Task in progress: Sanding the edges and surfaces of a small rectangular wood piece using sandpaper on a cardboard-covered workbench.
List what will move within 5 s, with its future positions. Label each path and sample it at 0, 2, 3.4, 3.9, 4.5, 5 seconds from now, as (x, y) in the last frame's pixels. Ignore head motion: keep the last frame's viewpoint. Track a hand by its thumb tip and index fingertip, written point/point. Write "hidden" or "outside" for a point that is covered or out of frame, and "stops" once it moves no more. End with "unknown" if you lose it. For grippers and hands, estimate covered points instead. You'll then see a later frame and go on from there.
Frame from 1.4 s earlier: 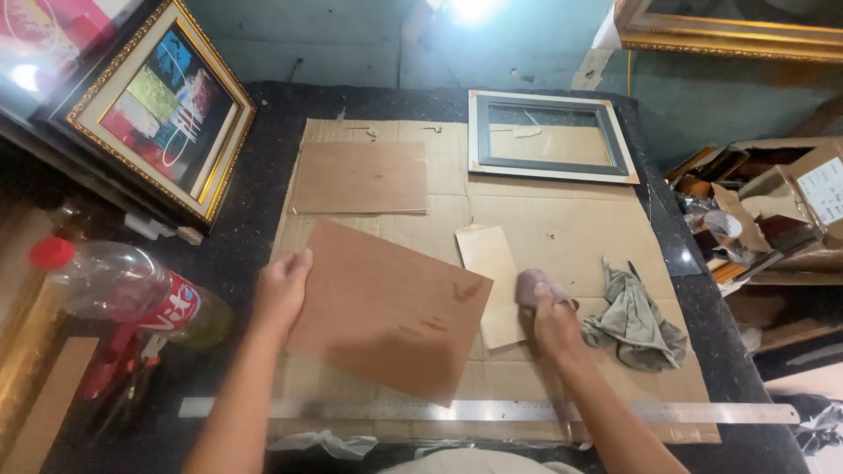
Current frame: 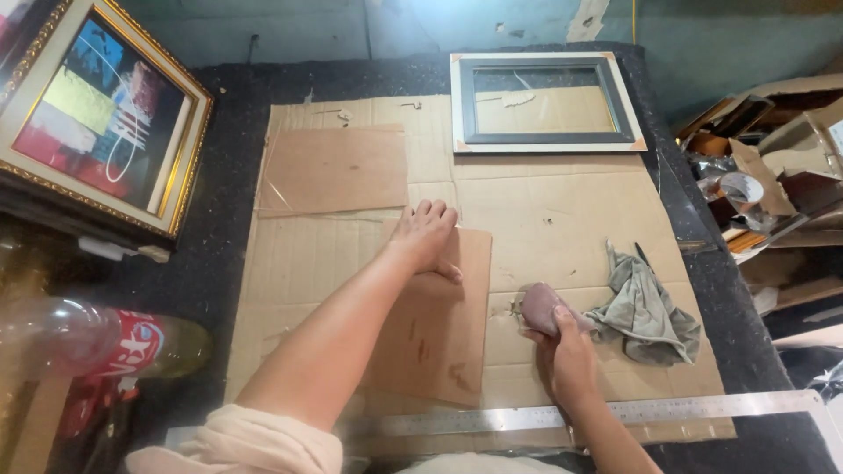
brown rectangular plywood board with dark stains: (428, 320) (356, 286) (356, 286) (356, 286) (356, 286) (421, 310)
folded maroon sandpaper with pale backing: (541, 309) hidden hidden hidden hidden (563, 319)
left hand: (459, 283)/(448, 224) (181, 410)/(198, 395) (178, 406)/(196, 394) (177, 408)/(198, 395) (283, 366)/(286, 376) (367, 298)/(360, 288)

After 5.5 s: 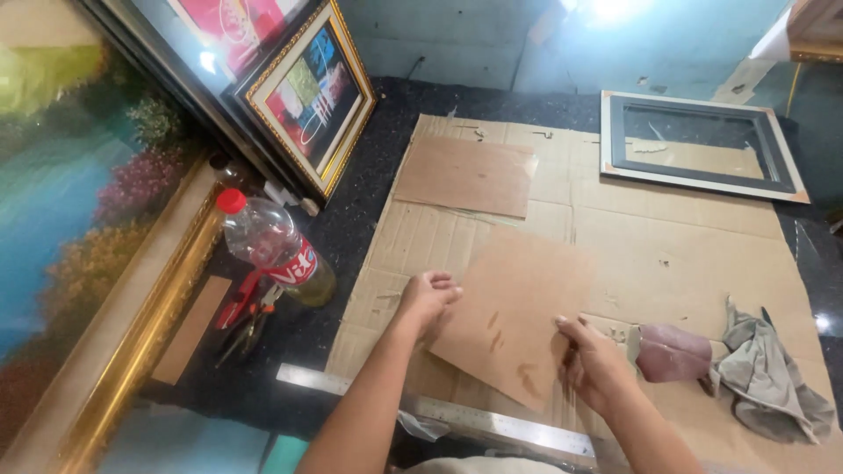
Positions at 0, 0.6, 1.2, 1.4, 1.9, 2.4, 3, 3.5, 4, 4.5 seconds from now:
brown rectangular plywood board with dark stains: (515, 316) (533, 303) (440, 288) (433, 275) (514, 301) (520, 304) (537, 297) (542, 293) stops
folded maroon sandpaper with pale backing: (673, 353) (673, 353) (673, 353) (673, 353) (677, 357) (691, 380) (691, 380) (682, 390) (657, 332) (630, 356)
left hand: (461, 289)/(451, 277) (486, 291)/(474, 279) (390, 287)/(389, 281) (386, 281)/(386, 274) (461, 285)/(458, 281) (496, 306)/(473, 289) (501, 309)/(496, 298) (511, 306)/(488, 287) (571, 315)/(551, 274) (559, 313)/(543, 283)
right hand: (555, 319)/(558, 324) (602, 304)/(566, 313) (490, 375)/(489, 334) (512, 374)/(499, 337) (657, 348)/(650, 335) (578, 323)/(575, 319) (621, 303)/(635, 285) (674, 381)/(699, 356) (641, 325)/(655, 333) (601, 380)/(601, 345)

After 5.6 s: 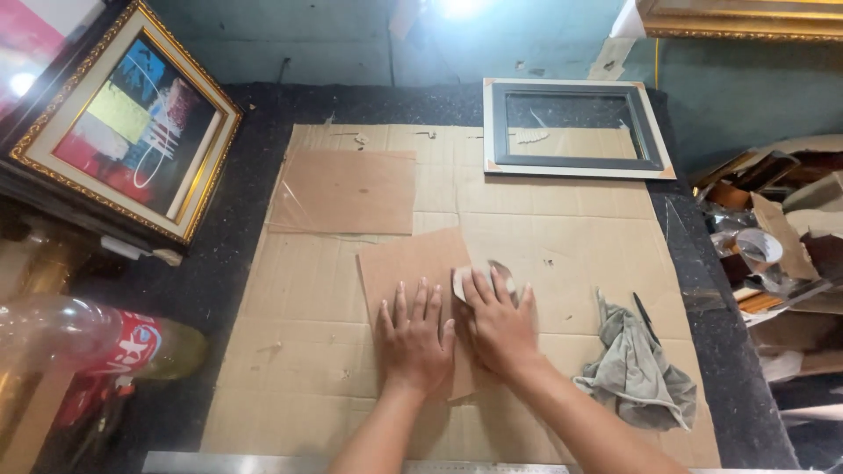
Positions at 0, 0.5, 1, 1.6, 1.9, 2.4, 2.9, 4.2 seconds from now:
folded maroon sandpaper with pale backing: (481, 284) (492, 308) (466, 237) (465, 234) (472, 250) (495, 321) (486, 298) (498, 362)
right hand: (464, 307)/(462, 275) (479, 338)/(473, 299) (449, 257)/(451, 234) (448, 253)/(449, 231) (457, 270)/(454, 246) (481, 353)/(474, 312) (469, 322)/(468, 295) (488, 390)/(481, 353)

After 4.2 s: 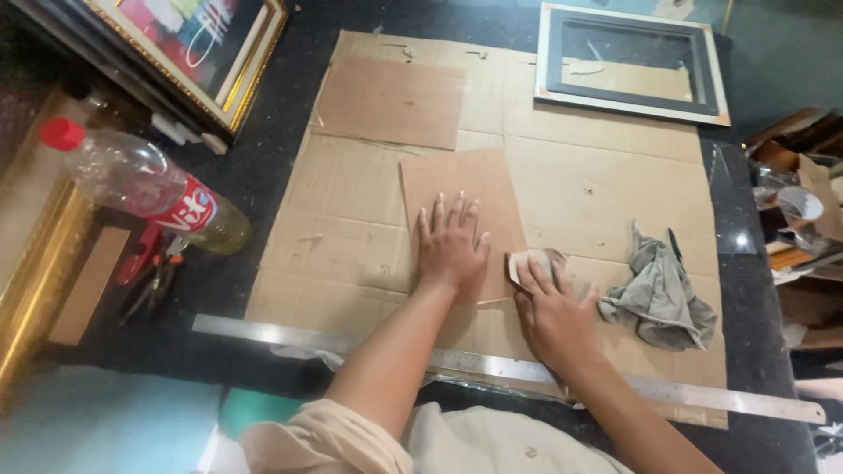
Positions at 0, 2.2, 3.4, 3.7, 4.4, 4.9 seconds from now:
folded maroon sandpaper with pale backing: (535, 269) (526, 253) (523, 201) (536, 265) (530, 234) (510, 157)
right hand: (519, 295)/(516, 264) (513, 259)/(507, 253) (505, 228)/(505, 203) (524, 292)/(516, 258) (516, 261)/(512, 229) (492, 176)/(492, 159)

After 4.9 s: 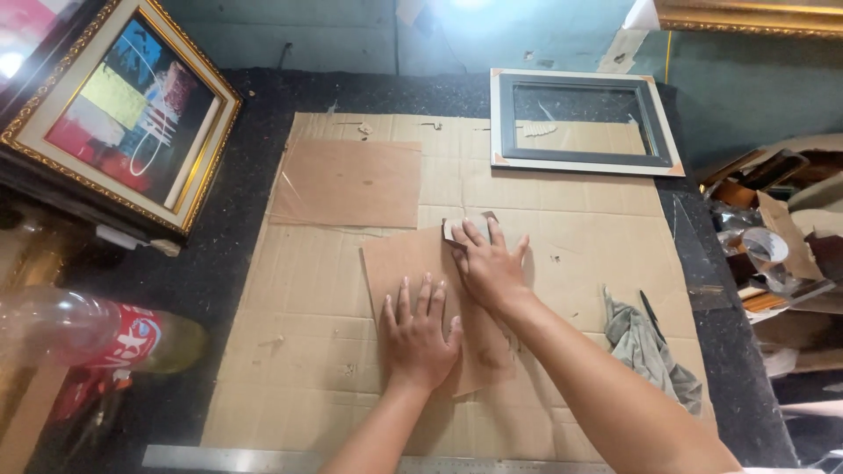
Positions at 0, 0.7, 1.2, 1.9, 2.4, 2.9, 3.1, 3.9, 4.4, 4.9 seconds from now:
folded maroon sandpaper with pale backing: (470, 230) (468, 230) (496, 313) (495, 306) (471, 239) (468, 227) (477, 248) (474, 244) (467, 224) (471, 233)
right hand: (454, 252)/(454, 232) (454, 254)/(453, 232) (486, 339)/(478, 307) (481, 332)/(474, 300) (461, 260)/(456, 236) (459, 251)/(453, 229) (467, 275)/(460, 248) (466, 274)/(459, 245) (457, 250)/(453, 227) (462, 255)/(456, 231)

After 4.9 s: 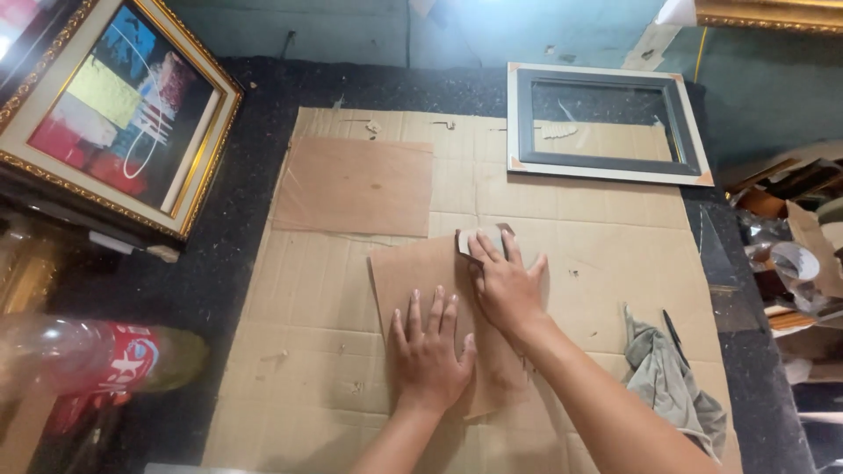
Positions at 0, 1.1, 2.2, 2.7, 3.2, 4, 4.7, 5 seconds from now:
folded maroon sandpaper with pale backing: (485, 244) (509, 338) (526, 391) (521, 375) (524, 391) (508, 319) (496, 287) (480, 232)
right hand: (474, 267)/(468, 240) (498, 372)/(492, 334) (510, 419)/(508, 379) (505, 402)/(503, 365) (512, 417)/(507, 378) (496, 345)/(488, 312) (489, 313)/(480, 282) (474, 260)/(465, 233)

